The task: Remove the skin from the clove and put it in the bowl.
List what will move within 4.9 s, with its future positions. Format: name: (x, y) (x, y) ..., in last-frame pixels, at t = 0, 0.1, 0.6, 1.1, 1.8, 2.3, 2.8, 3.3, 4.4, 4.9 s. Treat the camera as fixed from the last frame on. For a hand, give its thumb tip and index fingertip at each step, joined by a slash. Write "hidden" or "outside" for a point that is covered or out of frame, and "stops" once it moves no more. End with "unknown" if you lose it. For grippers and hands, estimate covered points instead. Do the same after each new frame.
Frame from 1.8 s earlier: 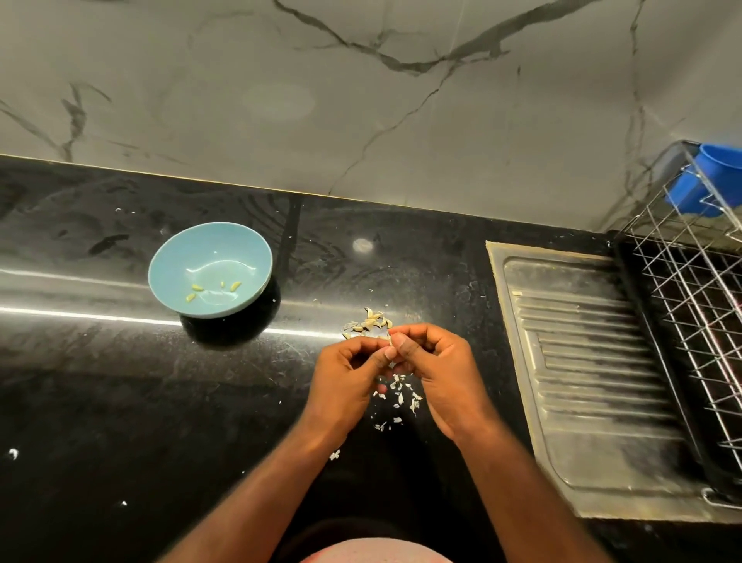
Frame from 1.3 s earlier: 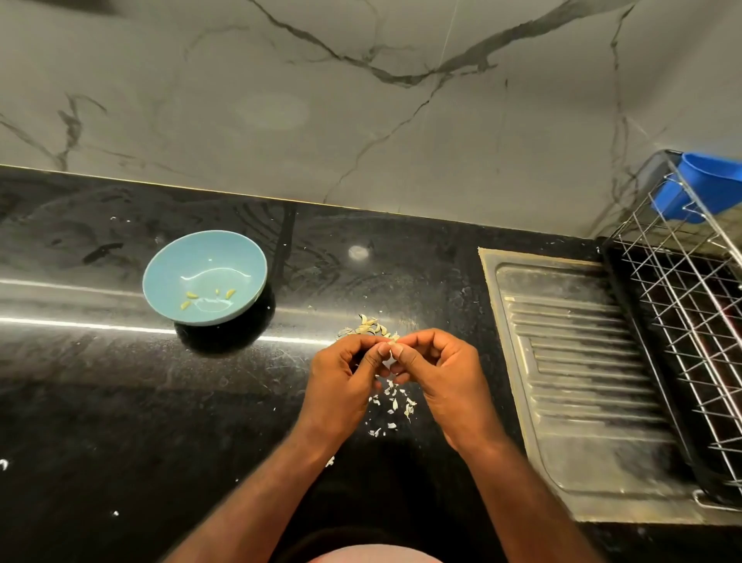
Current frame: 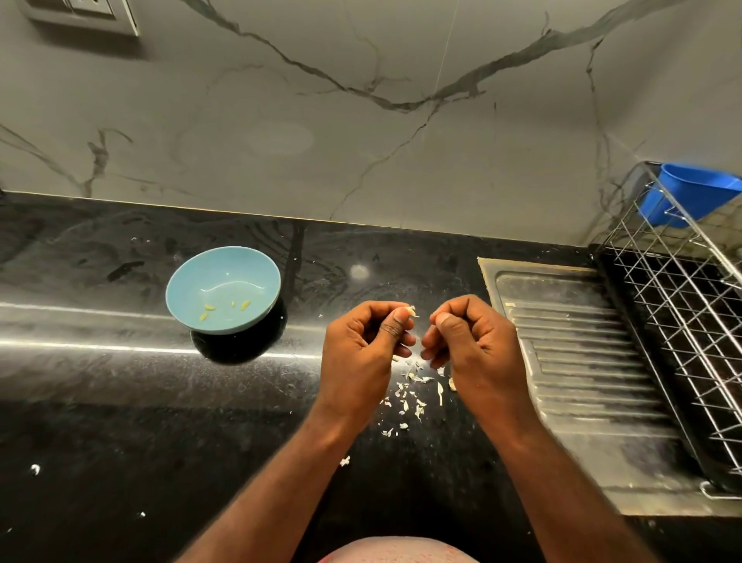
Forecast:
small garlic clove: (410, 311) (407, 311) (416, 323) (409, 334) (407, 325) (410, 330) (416, 341) (410, 338) (420, 329) (424, 327)
left hand: (404, 315)/(413, 312) (400, 312)/(406, 309) (414, 327)/(411, 306) (408, 331)/(410, 336) (405, 328)/(411, 322) (401, 326)/(410, 334) (416, 344)/(419, 344) (412, 341)/(415, 344) (396, 344)/(399, 346) (403, 357)/(406, 360)
right hand: (441, 311)/(430, 328) (437, 304)/(431, 338) (416, 323)/(420, 327) (410, 337)/(412, 336) (412, 336)/(407, 324) (415, 332)/(410, 327) (417, 347)/(414, 335) (409, 343)/(408, 333) (429, 332)/(411, 327) (429, 327)/(416, 326)

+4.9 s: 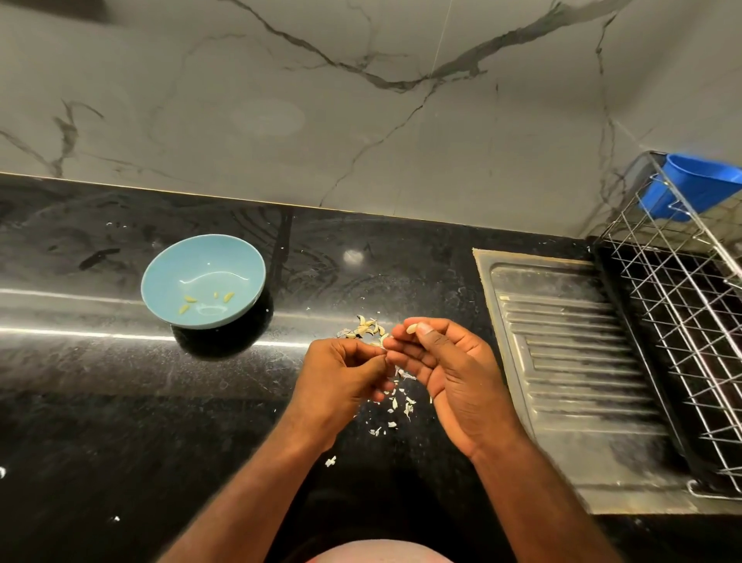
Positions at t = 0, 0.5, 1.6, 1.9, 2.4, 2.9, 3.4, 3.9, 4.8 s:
small garlic clove: (414, 329) (405, 338) (397, 345) (395, 346) (390, 351) (392, 344) (387, 346) (406, 332) (389, 351)
left hand: (391, 358)/(394, 361) (366, 373)/(390, 352) (395, 348)/(399, 349) (392, 348)/(397, 348) (391, 357)/(389, 361) (392, 347)/(390, 350) (385, 348)/(386, 353) (380, 338)/(380, 356) (387, 353)/(390, 354)
right hand: (419, 329)/(405, 327) (412, 338)/(401, 329) (396, 350)/(392, 343) (397, 350)/(391, 340) (394, 362)/(387, 348) (399, 350)/(392, 337) (391, 354)/(384, 339) (412, 337)/(402, 327) (397, 355)/(386, 338)

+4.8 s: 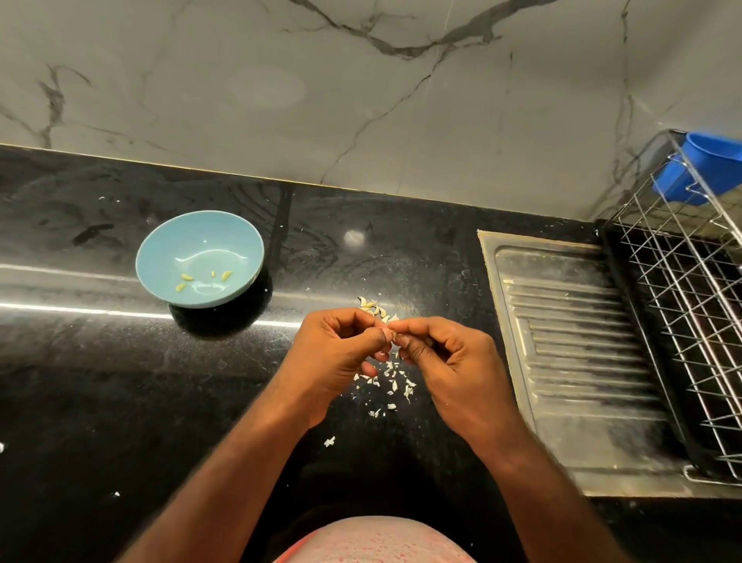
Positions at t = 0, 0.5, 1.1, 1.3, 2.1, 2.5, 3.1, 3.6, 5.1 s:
small garlic clove: (391, 334) (388, 339) (389, 333) (388, 334) (392, 326) (396, 321) (396, 329) (394, 328) (421, 314)
left hand: (389, 336)/(393, 337) (388, 342)/(388, 344) (391, 336)/(393, 336) (390, 335)/(392, 336) (390, 325)/(391, 330) (387, 318)/(389, 327) (393, 331)/(396, 336) (391, 331)/(396, 334) (401, 337)/(391, 340)
right hand: (400, 338)/(389, 321) (395, 344)/(384, 329) (397, 339)/(387, 320) (396, 338)/(385, 320) (397, 330)/(388, 318) (399, 327)/(396, 314) (401, 334)/(394, 315) (396, 334)/(389, 316) (424, 321)/(417, 305)

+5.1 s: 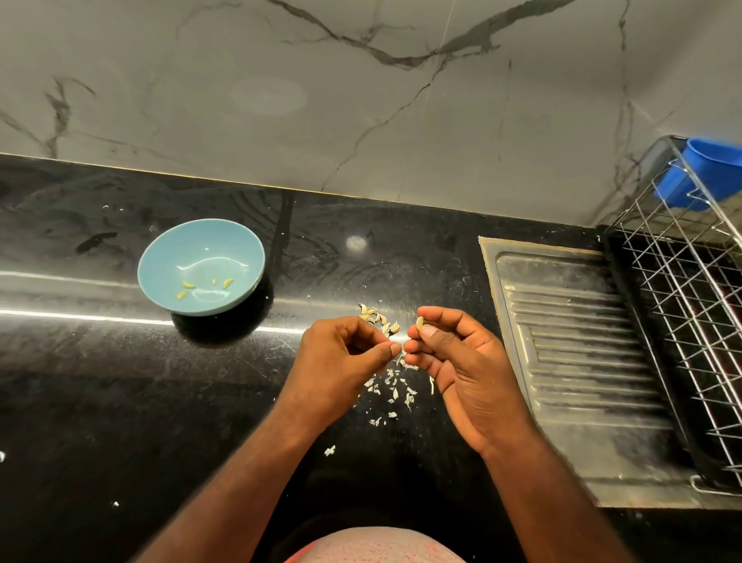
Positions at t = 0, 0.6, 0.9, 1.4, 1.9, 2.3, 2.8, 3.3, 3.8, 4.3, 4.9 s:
small garlic clove: (420, 323) (398, 338) (394, 344) (395, 345) (401, 339) stops
left hand: (401, 346)/(390, 349) (394, 340)/(396, 344) (391, 344)/(394, 347) (392, 346)/(398, 353) (390, 342)/(398, 347) (386, 345)/(386, 342) (400, 340)/(399, 339) (391, 340)/(399, 337) (397, 337)/(398, 329) stops
right hand: (423, 330)/(416, 313) (399, 345)/(395, 325) (396, 352)/(392, 332) (398, 352)/(392, 336) (408, 347)/(397, 330) (411, 341)/(402, 317) (405, 344)/(394, 327) (402, 342)/(395, 330) (395, 338)/(397, 335) (394, 334)/(396, 336) (403, 333)/(403, 339)

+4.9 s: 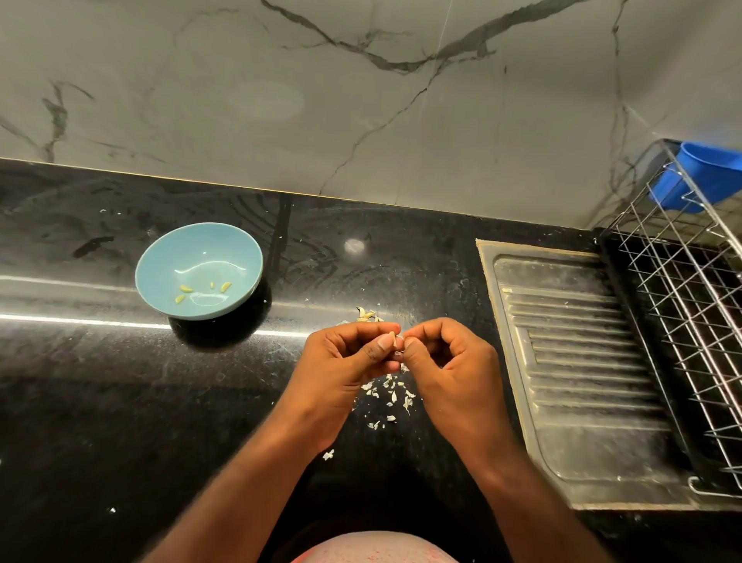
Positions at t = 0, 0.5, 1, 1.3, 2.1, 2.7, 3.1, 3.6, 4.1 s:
right hand: (402, 337)/(401, 343) (396, 339)/(396, 337) (392, 344)/(393, 350) (390, 340)/(395, 349) (389, 333)/(397, 343) (395, 334)/(402, 343) (433, 327)/(418, 346) (414, 344)/(405, 338) (405, 340)/(402, 343)

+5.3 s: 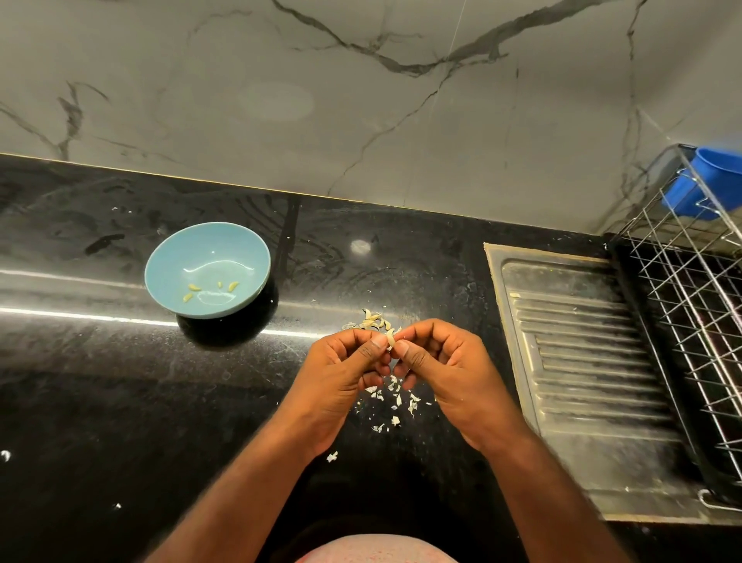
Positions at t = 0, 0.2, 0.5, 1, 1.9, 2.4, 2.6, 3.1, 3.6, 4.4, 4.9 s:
small garlic clove: (390, 340) (392, 340) (382, 340) (273, 286) (213, 289) stops
small garlic clove: hidden hidden hidden (340, 351) (340, 351) (340, 351) (340, 351) (343, 354) (372, 345) (386, 367) (385, 364)
left hand: (386, 340)/(398, 344) (392, 348)/(397, 345) (386, 345)/(392, 354) (281, 332)/(294, 343) (351, 352)/(351, 348) (360, 366)/(365, 356) (352, 355)/(349, 378) (323, 358)/(315, 337) (342, 350)/(346, 348) (384, 367)/(388, 364) (381, 362)/(387, 360)
right hand: (396, 346)/(392, 339) (398, 347)/(395, 341) (387, 346)/(385, 338) (272, 299)/(277, 290) (371, 349)/(373, 343) (411, 378)/(407, 365) (406, 348)/(412, 349) (343, 346)/(348, 349) (375, 349)/(372, 349) (389, 366)/(387, 373) (385, 361)/(385, 369)

